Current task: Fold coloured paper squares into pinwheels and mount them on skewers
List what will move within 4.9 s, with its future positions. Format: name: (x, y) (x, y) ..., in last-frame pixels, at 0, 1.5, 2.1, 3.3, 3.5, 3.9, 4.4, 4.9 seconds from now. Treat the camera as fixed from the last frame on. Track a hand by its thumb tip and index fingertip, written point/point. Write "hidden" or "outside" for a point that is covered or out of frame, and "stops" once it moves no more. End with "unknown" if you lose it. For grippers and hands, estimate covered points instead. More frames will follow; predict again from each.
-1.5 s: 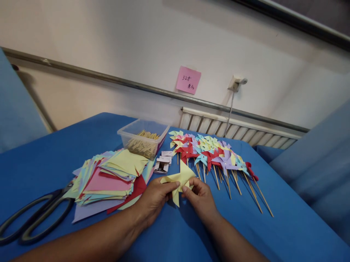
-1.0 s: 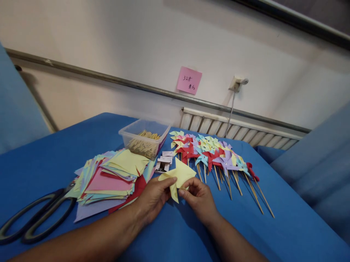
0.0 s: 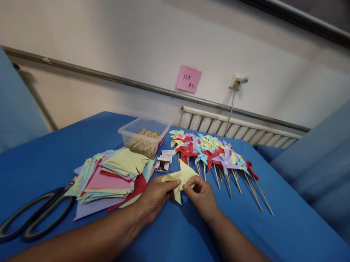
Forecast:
yellow paper pinwheel: (181, 178) (187, 181) (182, 179) stops
right hand: (184, 186)/(188, 190) (189, 179)/(195, 176) (192, 178)/(191, 174) (188, 185)/(186, 189) (187, 185)/(188, 188) (186, 185)/(189, 189) (186, 185)/(189, 190) (187, 183)/(193, 170)

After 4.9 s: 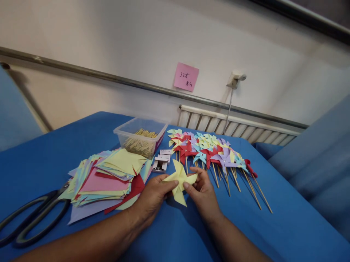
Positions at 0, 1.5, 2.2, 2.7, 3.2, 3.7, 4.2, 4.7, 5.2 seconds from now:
yellow paper pinwheel: (180, 180) (182, 191) (162, 186) (137, 162) (138, 162) (149, 167) (168, 183) stops
left hand: (180, 181)/(181, 181) (183, 191)/(179, 192) (162, 185)/(164, 181) (138, 161)/(138, 154) (140, 162)/(139, 157) (149, 169)/(149, 168) (169, 183)/(163, 186) (168, 184)/(160, 187) (167, 185)/(158, 189)
right hand: (185, 184)/(191, 170) (182, 190)/(185, 173) (178, 187)/(176, 186) (158, 169)/(156, 169) (158, 171)/(156, 170) (171, 175)/(170, 177) (191, 190)/(189, 193) (198, 184)/(193, 185) (194, 189)/(192, 191)

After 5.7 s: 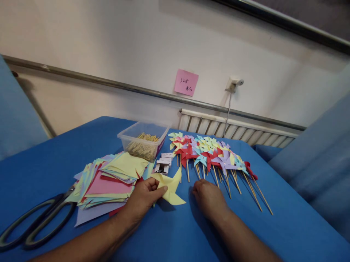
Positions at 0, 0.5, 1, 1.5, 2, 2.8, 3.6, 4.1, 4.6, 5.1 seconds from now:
yellow paper pinwheel: (170, 187) (170, 187) (170, 188) (170, 189) (170, 189) (170, 189) (170, 188) (183, 178) (184, 180) (183, 181)
left hand: (169, 187)/(162, 192) (169, 187)/(162, 191) (170, 187)/(163, 190) (170, 188)/(163, 190) (170, 187)/(164, 190) (171, 188)/(164, 191) (170, 188)/(162, 191) (184, 181)/(179, 184) (185, 183)/(183, 183) (183, 184)/(182, 183)
right hand: (197, 190)/(196, 193) (195, 192)/(194, 193) (193, 193)/(192, 197) (191, 193)/(190, 196) (195, 189)/(194, 192) (192, 192)/(191, 196) (195, 193)/(194, 195) (186, 188)/(186, 191) stops

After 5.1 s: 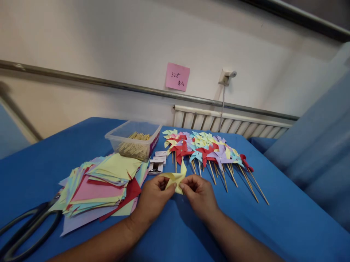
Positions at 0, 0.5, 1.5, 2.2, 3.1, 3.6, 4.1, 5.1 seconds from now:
yellow paper pinwheel: (177, 180) (177, 181) (175, 179) (175, 179) (178, 185) (178, 189) stops
left hand: (177, 183)/(177, 183) (178, 184)/(176, 184) (173, 180)/(170, 181) (172, 179)/(170, 180) (177, 188)/(175, 187) (179, 190)/(174, 192) stops
right hand: (182, 185)/(181, 189) (182, 185)/(182, 188) (189, 178)/(190, 179) (194, 183)/(192, 185) (185, 187)/(185, 188) (183, 190)/(187, 191) (182, 191)/(186, 190) (182, 189)/(184, 187)

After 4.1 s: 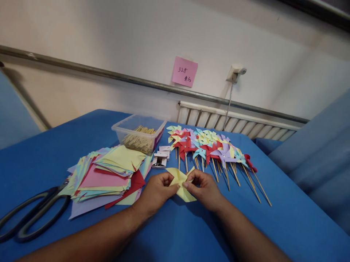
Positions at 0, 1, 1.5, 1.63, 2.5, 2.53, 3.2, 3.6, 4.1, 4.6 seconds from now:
yellow paper pinwheel: (182, 183) (182, 184) (173, 171) (173, 171) (175, 173) stops
left hand: (183, 185)/(176, 186) (183, 183)/(177, 186) (172, 170)/(169, 175) (173, 171)/(170, 174) (175, 173)/(171, 175) (175, 173)/(171, 175) (177, 173)/(172, 175) (176, 174)/(172, 176) stops
right hand: (184, 185)/(188, 185) (184, 183)/(187, 182) (199, 182)/(196, 183) (195, 184)/(192, 183) (195, 184)/(193, 187) (195, 184)/(192, 187) (194, 185)/(193, 187) (194, 184)/(193, 187) (194, 185)/(193, 187) (198, 186)/(193, 186)

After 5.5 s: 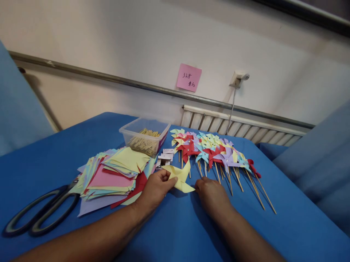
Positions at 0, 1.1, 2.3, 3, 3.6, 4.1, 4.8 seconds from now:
left hand: (180, 177)/(175, 180) (183, 182)/(182, 183) (182, 184)/(182, 183) stops
right hand: (199, 187)/(197, 190) (188, 186)/(186, 188) (189, 185)/(187, 187) (189, 186)/(186, 188) (189, 186)/(187, 189) (189, 187)/(187, 189) (186, 186)/(190, 183)

